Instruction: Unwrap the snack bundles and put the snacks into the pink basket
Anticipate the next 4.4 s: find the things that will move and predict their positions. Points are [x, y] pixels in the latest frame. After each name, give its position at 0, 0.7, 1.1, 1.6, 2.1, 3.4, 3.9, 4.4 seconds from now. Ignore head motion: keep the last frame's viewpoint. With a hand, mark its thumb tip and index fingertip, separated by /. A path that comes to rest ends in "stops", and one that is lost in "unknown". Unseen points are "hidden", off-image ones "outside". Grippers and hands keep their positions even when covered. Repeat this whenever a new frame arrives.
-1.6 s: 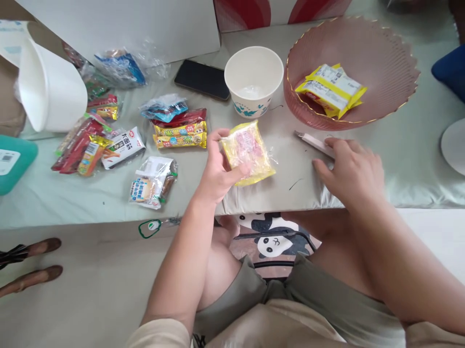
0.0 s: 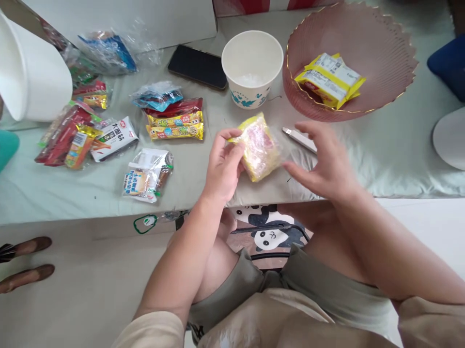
yellow Nabati wafer packets: [258, 147] [249, 154] [260, 156] [259, 156] [253, 162] [253, 172] [251, 170] [369, 85]
clear plastic wrap: [264, 148] [274, 161] [265, 159] [262, 159] [254, 169] [257, 187] [249, 198] [264, 169]
left hand: [249, 140]/[239, 137] [230, 145]/[227, 148] [197, 147]/[189, 147] [221, 154]/[224, 158] [206, 142]/[206, 145] [236, 181]/[250, 145] [236, 153]/[236, 154] [239, 152]/[239, 141]
right hand: [285, 159]/[287, 128] [297, 164]/[290, 170] [339, 152]/[321, 157] [296, 156]/[291, 151] [294, 154]/[286, 151] [265, 182]/[251, 162] [265, 183]/[245, 153] [341, 126]/[386, 52]

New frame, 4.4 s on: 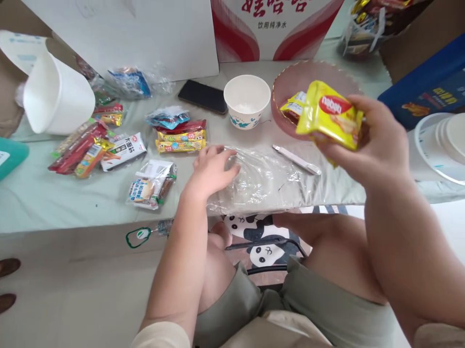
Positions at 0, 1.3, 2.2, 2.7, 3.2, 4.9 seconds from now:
yellow Nabati wafer packets: [331, 116] [315, 108] stops
clear plastic wrap: [258, 180] [277, 174] [270, 176] [263, 178] [266, 187] [260, 187]
left hand: [237, 165]/[237, 156] [219, 137]/[210, 138] [220, 147]/[214, 150] [204, 155]/[194, 143] [201, 220]/[197, 183] [210, 162]/[207, 168]
right hand: [314, 144]/[336, 97] [325, 149]/[320, 120] [308, 147]/[309, 136] [321, 159]/[317, 156] [303, 190]/[298, 173] [302, 198]/[309, 205]

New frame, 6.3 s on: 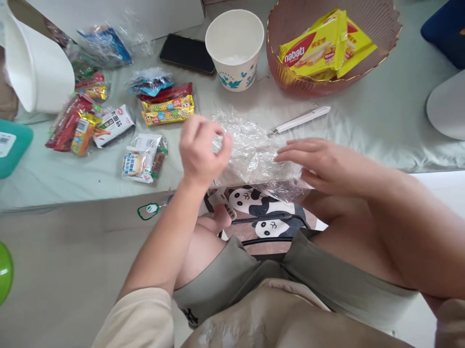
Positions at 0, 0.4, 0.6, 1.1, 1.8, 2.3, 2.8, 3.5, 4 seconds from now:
clear plastic wrap: [254, 153] [245, 149] [248, 164] [232, 155] [233, 158] [234, 160] [231, 161] [226, 159] [236, 161]
left hand: [231, 144]/[226, 140] [264, 184]/[276, 180] [241, 171]/[251, 173] [214, 159]/[213, 152] [215, 160]/[214, 145] [229, 180]/[236, 173] [216, 161]/[217, 159] [201, 148]/[216, 139] [241, 158]/[235, 157]
right hand: [297, 174]/[269, 167] [301, 163]/[275, 160] [306, 150]/[273, 137] [252, 161]/[247, 142] [251, 181]/[242, 160] [250, 177]/[244, 165] [257, 153]/[254, 135] [250, 159]/[247, 162] [240, 163]/[247, 161]

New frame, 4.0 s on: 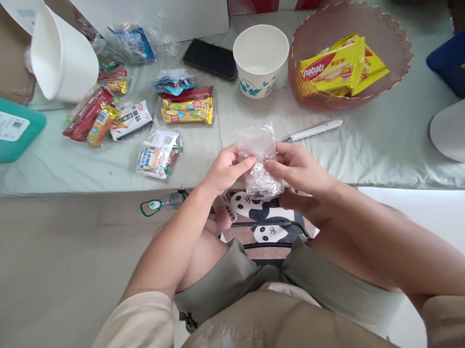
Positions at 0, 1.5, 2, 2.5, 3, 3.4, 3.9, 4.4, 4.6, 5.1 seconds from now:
clear plastic wrap: [259, 162] [249, 141] [257, 113] [250, 63] [251, 68] [255, 66] stops
white utility knife: [315, 130] [315, 130] [315, 130] [315, 130] [315, 130] [315, 130] [315, 130] [296, 138] [297, 131] [278, 127]
blue snack packets: [174, 83] [174, 83] [174, 83] [174, 83] [174, 83] [166, 85] [204, 95] [238, 119] [241, 117] [255, 118]
clear plastic wrap: [171, 81] [171, 81] [171, 81] [171, 81] [171, 81] [165, 84] [206, 96] [240, 122] [243, 120] [256, 121]
left hand: [262, 160]/[253, 159] [244, 121]/[242, 129] [245, 124]/[241, 120] [233, 98]/[232, 102] [219, 92]/[219, 102] [173, 98]/[182, 119] [176, 70]/[208, 93] [246, 121]/[234, 112] [248, 119]/[227, 105] [264, 128]/[244, 103]
right hand: [260, 165]/[265, 164] [264, 146]/[254, 142] [267, 111]/[263, 115] [251, 62]/[255, 53] [246, 61]/[246, 63] [176, 98]/[157, 76] [216, 122]/[191, 101] [304, 138]/[292, 128] [301, 134]/[297, 133] [273, 127]/[268, 147]

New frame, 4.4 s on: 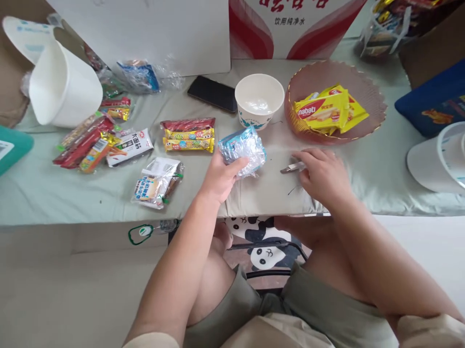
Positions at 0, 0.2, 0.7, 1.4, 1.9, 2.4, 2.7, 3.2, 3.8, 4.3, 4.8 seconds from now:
white utility knife: [296, 167] [298, 162] [282, 166] [278, 170] [298, 155] [308, 166] stops
blue snack packets: [243, 151] [247, 149] [262, 149] [226, 138] [262, 169] [263, 167] [267, 170] [260, 173] [266, 176] [272, 175] [272, 179]
clear plastic wrap: [245, 154] [248, 151] [263, 152] [228, 140] [261, 170] [265, 166] [267, 165] [245, 167] [261, 175] [258, 174] [253, 185]
left hand: [254, 158]/[240, 145] [255, 156]/[233, 137] [270, 163]/[249, 137] [228, 144]/[206, 130] [271, 182]/[258, 163] [266, 173]/[262, 173] [257, 165]/[259, 171] [230, 160]/[218, 163] [220, 163]/[209, 160] [210, 166]/[207, 167] [199, 172]/[192, 179]
right hand: [304, 168]/[292, 157] [301, 165]/[297, 163] [278, 163]/[273, 180] [275, 173]/[278, 184] [298, 161]/[293, 150] [277, 174]/[273, 171] [284, 164]/[279, 161] [271, 173]/[264, 177] [299, 168]/[300, 166] [306, 183]/[306, 187] [293, 229]/[294, 229]

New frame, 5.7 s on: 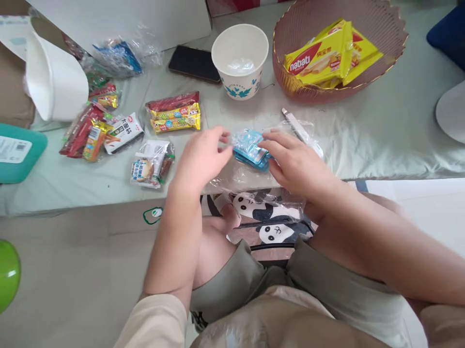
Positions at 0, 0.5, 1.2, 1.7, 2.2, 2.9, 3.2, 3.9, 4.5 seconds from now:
blue snack packets: [251, 148] [248, 148] [245, 149] [252, 127] [274, 111] [304, 50] stops
clear plastic wrap: [256, 172] [245, 163] [232, 154] [247, 157] [247, 157] [247, 157] [257, 150] [260, 152] [267, 147]
left hand: [229, 148]/[231, 137] [196, 139]/[196, 150] [199, 93]/[195, 105] [228, 115]/[232, 108] [226, 116]/[232, 102] [238, 120]/[246, 102] [206, 116]/[217, 108] [238, 172]/[243, 146] [235, 178]/[243, 147]
right hand: [272, 158]/[252, 150] [266, 137]/[262, 111] [251, 164]/[239, 139] [256, 135]/[250, 121] [271, 124]/[273, 102] [304, 107]/[297, 105] [250, 186]/[235, 176] [287, 133]/[288, 124] [322, 97]/[325, 101]

